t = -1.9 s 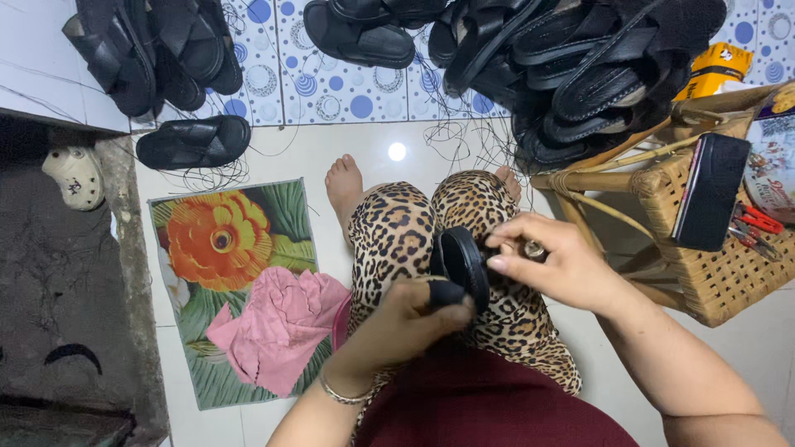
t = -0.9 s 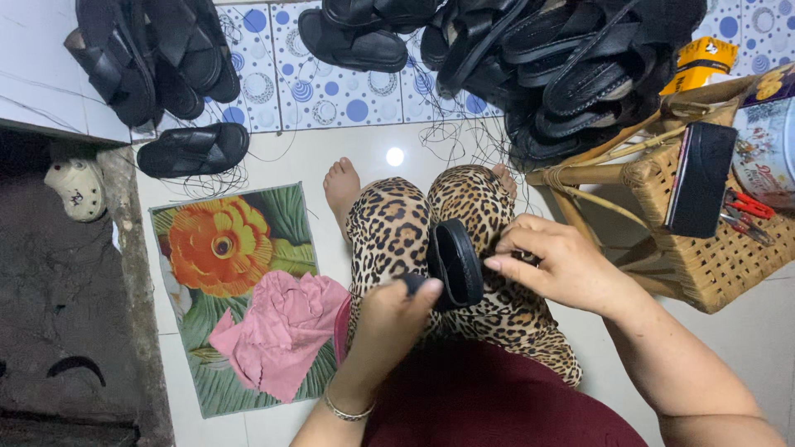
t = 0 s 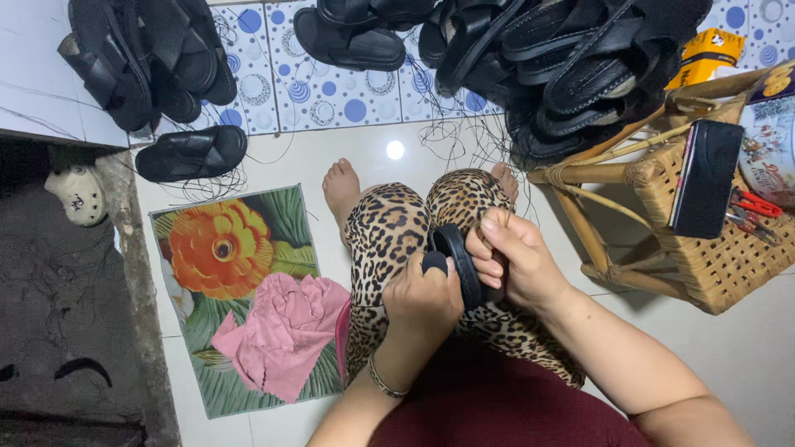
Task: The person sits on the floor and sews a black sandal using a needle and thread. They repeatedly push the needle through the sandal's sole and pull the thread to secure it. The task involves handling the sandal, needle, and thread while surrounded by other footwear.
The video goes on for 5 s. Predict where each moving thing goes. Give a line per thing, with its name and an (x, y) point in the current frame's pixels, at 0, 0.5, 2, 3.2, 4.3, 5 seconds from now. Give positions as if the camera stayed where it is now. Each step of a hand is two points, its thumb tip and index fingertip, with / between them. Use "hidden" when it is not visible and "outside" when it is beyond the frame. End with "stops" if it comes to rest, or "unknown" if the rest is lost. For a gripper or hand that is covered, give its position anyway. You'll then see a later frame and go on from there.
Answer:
black cross-strap sandal: (455, 263) (456, 265) (468, 271) (493, 278) (494, 266) (480, 265)
sewing awl needle with handle: (496, 286) (496, 288) (514, 309) (532, 293) (530, 281) (538, 277)
black sewing thread: hidden hidden (391, 304) (391, 298) (391, 298) (483, 307)
left hand: (447, 254)/(439, 295) (448, 257)/(440, 289) (474, 320)/(451, 283) (505, 314)/(490, 245) (518, 301)/(497, 238) (443, 311)/(423, 316)
right hand: (486, 220)/(493, 241) (483, 213)/(488, 236) (486, 286)/(499, 259) (557, 312)/(524, 291) (558, 295)/(529, 279) (556, 293)/(553, 280)

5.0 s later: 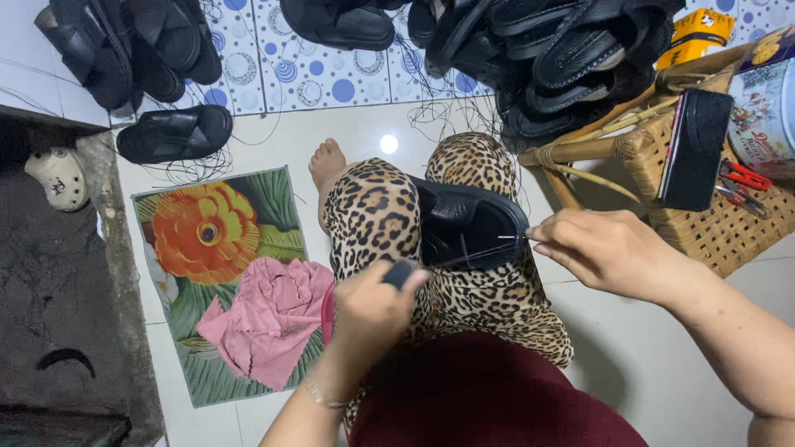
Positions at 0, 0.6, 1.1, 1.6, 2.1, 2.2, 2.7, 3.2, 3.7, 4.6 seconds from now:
sewing awl needle with handle: (524, 237) (511, 261) (506, 258) (505, 255) (503, 258) (527, 262) (611, 252) (592, 255) (573, 258) (555, 270)
black sewing thread: (465, 258) (490, 278) (490, 273) (495, 268) (488, 261) (494, 267) (485, 253) (480, 269) (484, 262) (466, 256)
left hand: (426, 272)/(406, 279) (473, 282)/(460, 308) (483, 296)/(463, 299) (478, 305)/(480, 300) (489, 269)/(484, 238) (485, 265)/(480, 234) (460, 241)/(460, 199) (444, 240)/(432, 206) (434, 264)/(440, 242) (315, 236)/(345, 241)
right hand: (542, 253)/(540, 240) (531, 277)/(521, 261) (519, 272)/(517, 257) (516, 265)/(514, 255) (523, 272)/(513, 264) (537, 276)/(523, 269) (603, 267)/(575, 229) (553, 288)/(540, 306) (555, 233)/(554, 240) (520, 268)/(519, 277)

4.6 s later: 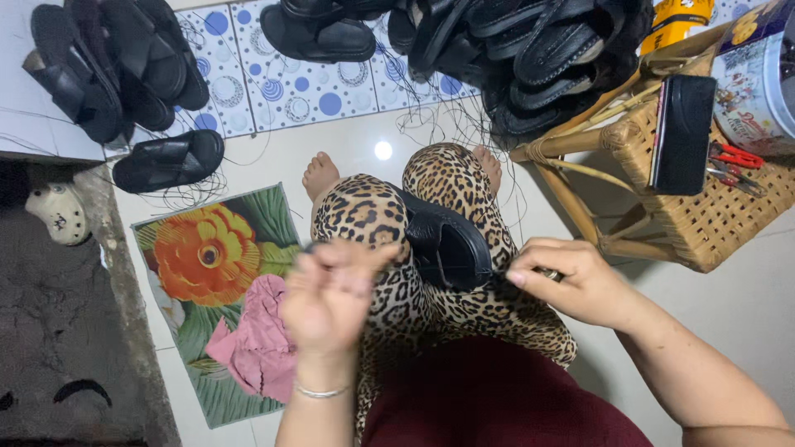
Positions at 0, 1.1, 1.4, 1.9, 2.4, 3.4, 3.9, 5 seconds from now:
black cross-strap sandal: (447, 243) (447, 243) (444, 240) (468, 229) (440, 223) (432, 242) (436, 238) (428, 240)
sewing awl needle with handle: (544, 273) (525, 279) (527, 261) (589, 234) (525, 249) (476, 267) (505, 257) (469, 258)
black sewing thread: (452, 268) (491, 256) (391, 265) (296, 302) (343, 297) (442, 274) hidden (454, 274)
left hand: (302, 261)/(332, 264) (470, 281)/(460, 255) (295, 267)/(314, 272) (278, 326)/(305, 322) (205, 351)/(234, 355) (456, 287)/(433, 225) (468, 279)/(440, 225) (452, 300)/(453, 286)
right hand: (509, 274)/(510, 282) (483, 267)/(483, 267) (482, 272)/(490, 208) (547, 239)/(547, 170) (490, 250)/(497, 191) (493, 277)/(469, 264) (539, 285)/(479, 259) (472, 263)/(478, 255)

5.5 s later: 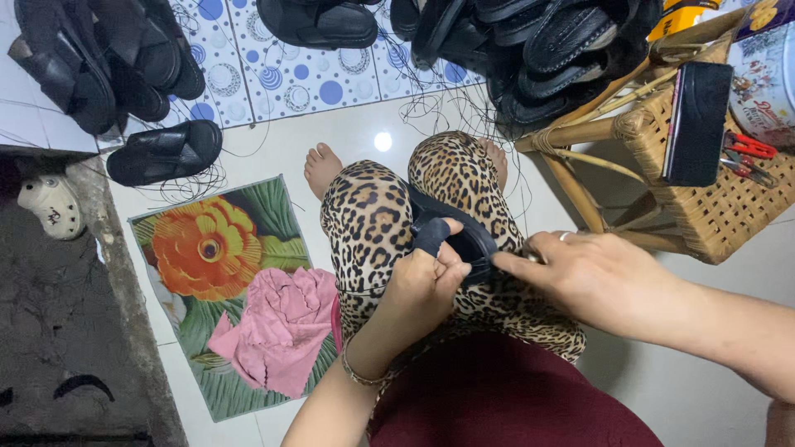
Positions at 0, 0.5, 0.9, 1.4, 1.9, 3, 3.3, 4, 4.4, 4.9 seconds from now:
sewing awl needle with handle: (527, 257) (546, 251) (556, 268) (545, 271) (531, 254) (514, 286) (510, 277) (501, 258) (496, 247) (543, 241)
black sewing thread: (470, 262) (489, 256) (450, 256) (465, 256) (485, 258) (461, 279) (449, 265) (391, 237) (392, 244) (446, 241)
left hand: (462, 267)/(458, 230) (460, 251)/(457, 229) (438, 242)/(432, 216) (451, 252)/(443, 240) (469, 253)/(449, 273) (433, 256)/(423, 225) (435, 267)/(437, 242) (293, 247)/(327, 225) (285, 230)/(330, 236) (412, 253)/(410, 254)
right hand: (563, 275)/(499, 256) (521, 257)/(514, 261) (522, 279)/(517, 271) (506, 277)/(506, 277) (504, 253)/(498, 264) (513, 280)/(497, 286) (501, 241)/(491, 247) (496, 268)/(483, 261) (499, 207)/(502, 261) (483, 241)/(479, 236)

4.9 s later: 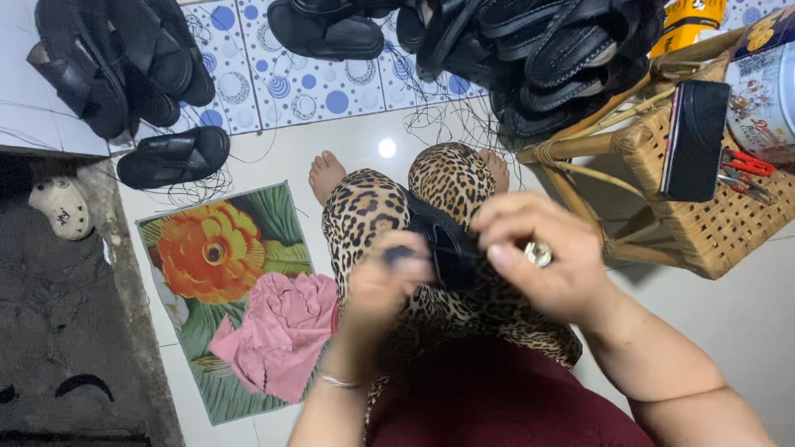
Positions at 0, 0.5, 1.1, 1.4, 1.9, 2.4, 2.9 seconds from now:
black cross-strap sandal: (442, 243) (443, 228) (446, 225) (451, 222) (446, 214) (436, 213) (441, 217)
sewing awl needle with handle: (537, 253) (513, 275) (557, 250) (517, 260) (532, 253) (512, 249) (499, 255)
black sewing thread: (442, 251) (405, 268) (379, 273) (361, 273) stops
left hand: (410, 261)/(408, 262) (264, 276)/(283, 298) (324, 255)/(315, 266) (489, 283)/(459, 220) (498, 275)/(472, 217) (493, 274)/(472, 215) (489, 279)/(462, 220)
right hand: (479, 251)/(475, 247) (486, 258)/(477, 222) (552, 267)/(537, 214) (535, 284)/(504, 258) (565, 274)/(505, 252) (556, 270)/(504, 250) (505, 261)/(513, 259)

